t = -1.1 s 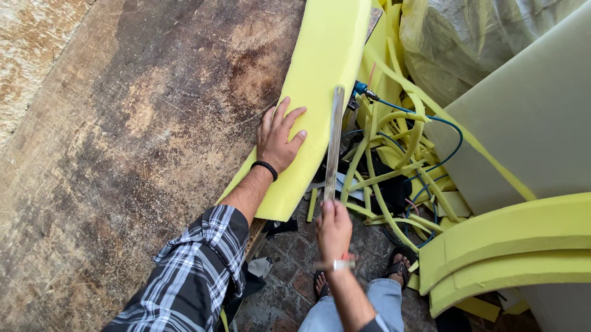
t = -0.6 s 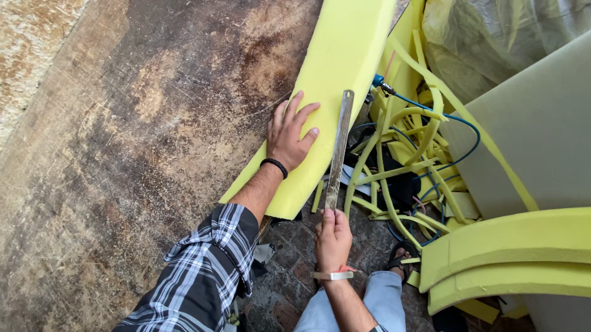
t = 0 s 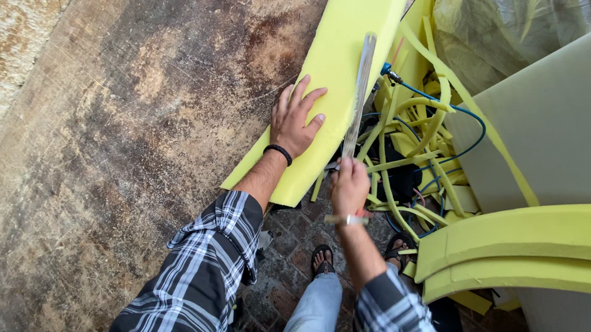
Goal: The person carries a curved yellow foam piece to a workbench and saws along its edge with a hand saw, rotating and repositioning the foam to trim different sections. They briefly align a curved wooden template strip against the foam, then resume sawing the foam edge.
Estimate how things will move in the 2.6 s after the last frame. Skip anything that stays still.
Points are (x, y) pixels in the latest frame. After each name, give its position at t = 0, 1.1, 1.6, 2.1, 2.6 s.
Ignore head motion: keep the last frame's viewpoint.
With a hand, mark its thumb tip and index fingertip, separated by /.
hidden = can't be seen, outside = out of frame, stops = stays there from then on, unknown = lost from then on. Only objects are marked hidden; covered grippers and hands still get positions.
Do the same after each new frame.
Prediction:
curved yellow foam piece: (340, 69) (327, 98) (264, 114) (219, 89) (222, 95)
long metal saw blade: (358, 100) (358, 109) (390, 80) (397, 140) (371, 170)
left hand: (322, 120)/(322, 90) (298, 174)/(305, 152) (360, 199)/(339, 159) (312, 97)/(291, 75) (307, 105)/(288, 83)
right hand: (343, 167)/(335, 172) (345, 175)/(336, 179) (404, 160)/(398, 165) (409, 203)/(400, 208) (377, 224)/(370, 231)

